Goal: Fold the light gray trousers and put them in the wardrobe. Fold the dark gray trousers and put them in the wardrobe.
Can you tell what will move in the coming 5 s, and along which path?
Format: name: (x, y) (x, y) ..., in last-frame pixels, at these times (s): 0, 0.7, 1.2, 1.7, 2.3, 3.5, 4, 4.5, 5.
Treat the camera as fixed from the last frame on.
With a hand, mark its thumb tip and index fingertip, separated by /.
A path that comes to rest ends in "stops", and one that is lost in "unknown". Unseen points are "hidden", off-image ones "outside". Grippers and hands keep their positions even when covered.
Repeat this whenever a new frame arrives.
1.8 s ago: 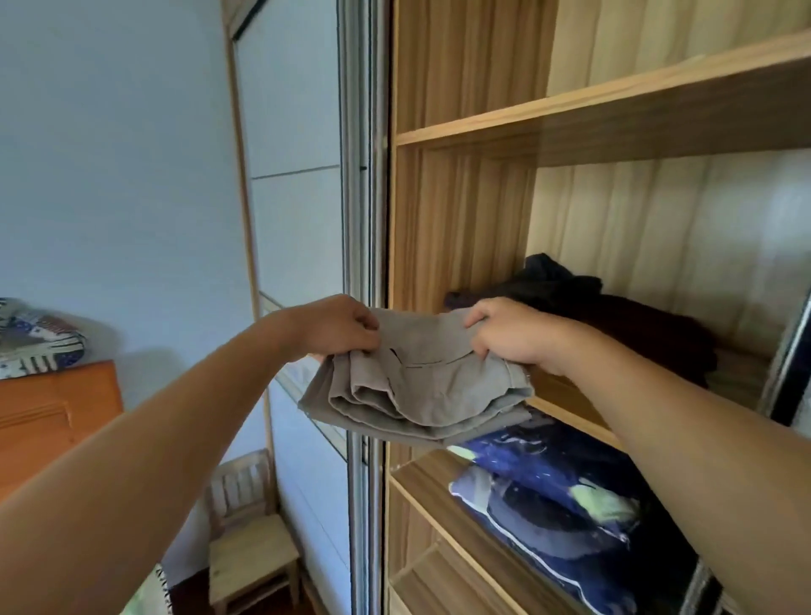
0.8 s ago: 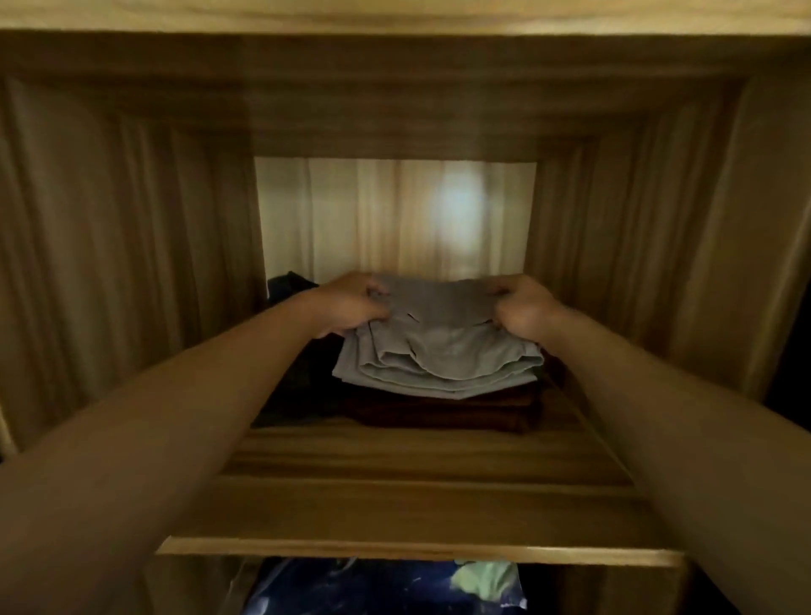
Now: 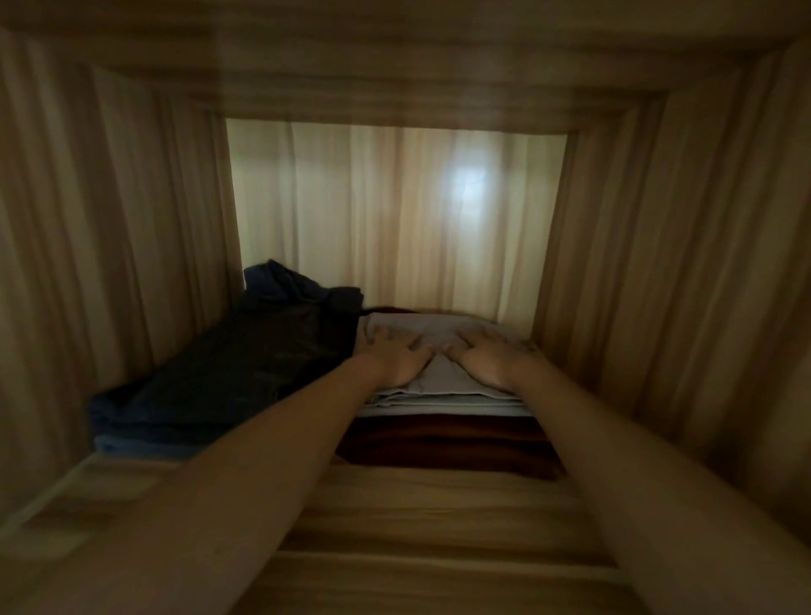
left hand: (432, 345)/(413, 333) (423, 373)/(399, 351) (329, 522)/(312, 470) outside/(384, 597) unknown
right hand: (441, 340)/(457, 328) (451, 357)/(462, 353) (465, 540)/(470, 466) outside unknown

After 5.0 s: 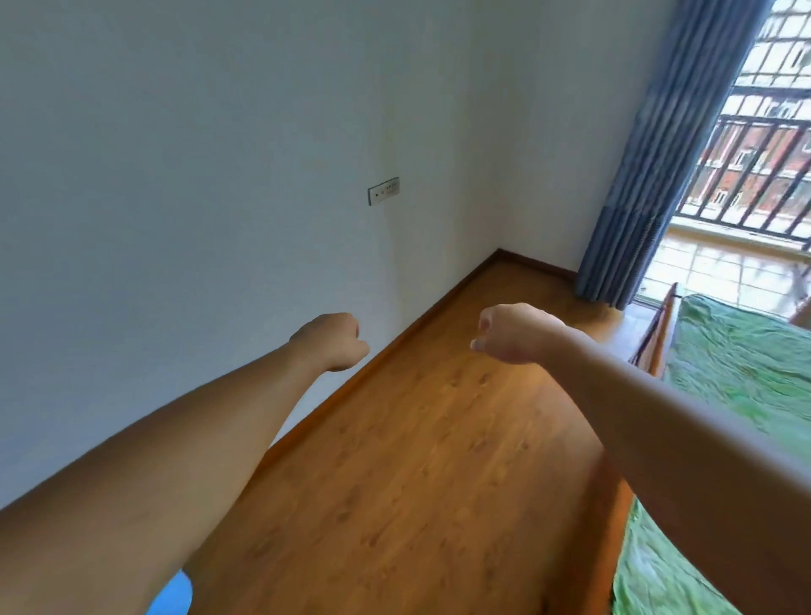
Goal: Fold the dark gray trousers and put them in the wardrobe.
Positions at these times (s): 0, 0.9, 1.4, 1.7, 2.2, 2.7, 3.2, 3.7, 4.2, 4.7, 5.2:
left hand: (358, 340)/(351, 338) (547, 223)/(543, 223) (630, 185)/(625, 186) (642, 163)/(639, 166) (686, 159)/(683, 163) (761, 155)/(760, 157) outside outside outside outside outside
right hand: (472, 340)/(481, 330) (609, 235)/(620, 238) (675, 196)/(686, 200) (679, 173)/(690, 180) (715, 169)/(724, 175) (782, 167)/(788, 173) outside outside outside outside outside

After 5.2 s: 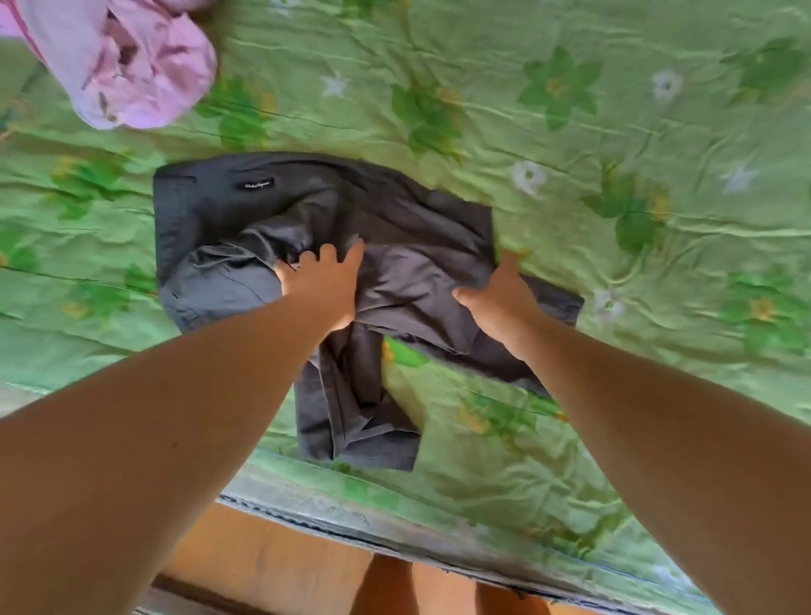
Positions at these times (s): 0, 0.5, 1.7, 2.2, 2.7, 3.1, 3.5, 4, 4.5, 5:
dark gray trousers: (361, 279) (365, 258) (329, 303) outside hidden hidden hidden hidden hidden hidden
left hand: (343, 309)/(353, 244) (352, 266)/(348, 252) (237, 292)/(220, 263) outside unknown
right hand: (460, 288)/(507, 260) (539, 235)/(520, 230) (285, 211)/(270, 201) unknown

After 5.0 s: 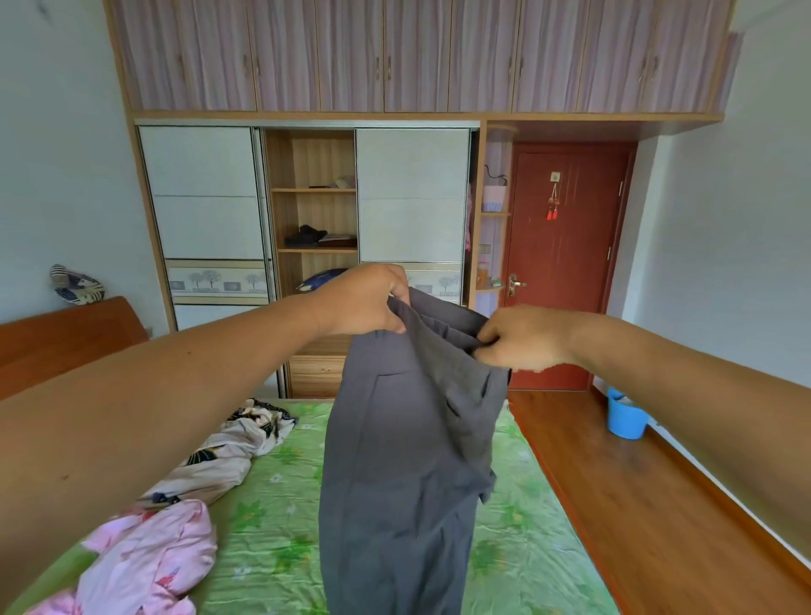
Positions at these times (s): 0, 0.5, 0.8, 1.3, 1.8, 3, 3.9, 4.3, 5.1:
dark gray trousers: (408, 469) (413, 479) (396, 486) (427, 491) (422, 446) (430, 399) (362, 395) (375, 397) (426, 378)
left hand: (403, 330)/(405, 324) (400, 339)/(394, 336) (393, 341)/(381, 337) (383, 373)/(391, 357) (396, 280)/(384, 277) (420, 193)/(413, 186) (328, 188)/(328, 181) (366, 200)/(364, 193) (328, 150)/(337, 130)
right hand: (473, 357)/(500, 369) (482, 356)/(451, 348) (444, 352)/(444, 360) (495, 348)/(485, 359) (480, 249)/(482, 294) (510, 397)/(513, 385) (458, 377)/(443, 360) (438, 362)/(445, 332) (502, 173)/(478, 157)

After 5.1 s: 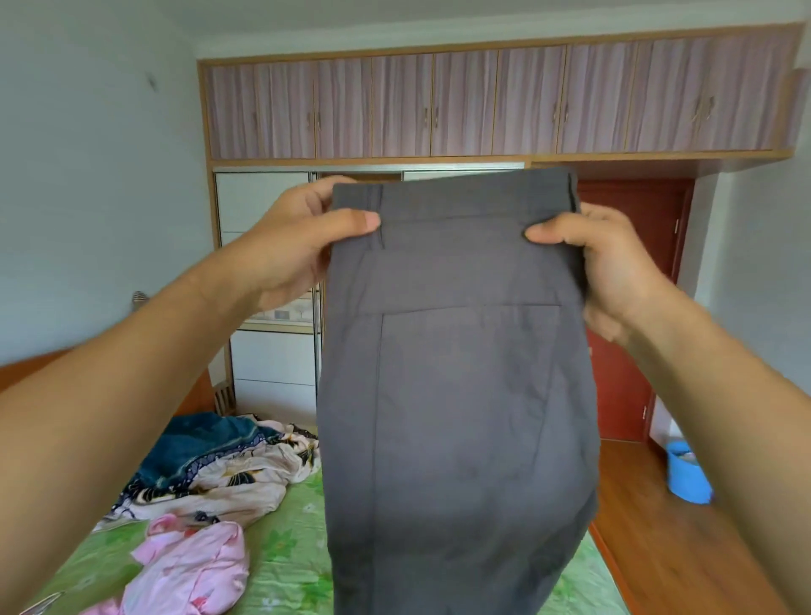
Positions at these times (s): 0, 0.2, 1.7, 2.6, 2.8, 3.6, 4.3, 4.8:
dark gray trousers: (456, 425) (471, 399) outside outside outside outside outside outside
left hand: (374, 221)/(383, 203) (367, 159)/(386, 148) outside outside outside outside outside outside
right hand: (532, 239)/(510, 222) (556, 177)/(513, 163) outside outside outside outside outside outside

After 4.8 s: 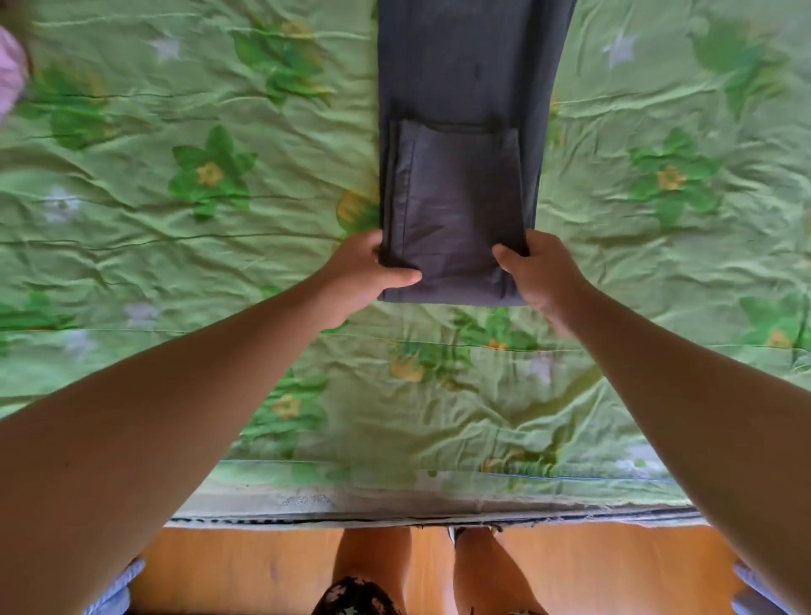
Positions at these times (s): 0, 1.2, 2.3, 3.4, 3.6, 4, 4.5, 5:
dark gray trousers: (459, 152) (474, 162) (476, 242) (480, 217) (480, 217) (480, 217) (475, 231) (477, 207)
left hand: (422, 284)/(415, 255) (418, 238)/(417, 237) (424, 233)/(421, 237) (454, 347)/(442, 299) (453, 370)/(437, 321) (437, 327)/(405, 279) (420, 144)/(389, 138) (401, 44)/(394, 56)
right hand: (494, 246)/(496, 256) (501, 257)/(494, 265) (504, 208)/(497, 221) (482, 363)/(489, 309) (486, 381)/(495, 323) (507, 327)/(526, 282) (482, 154)/(496, 148) (486, 55)/(487, 56)

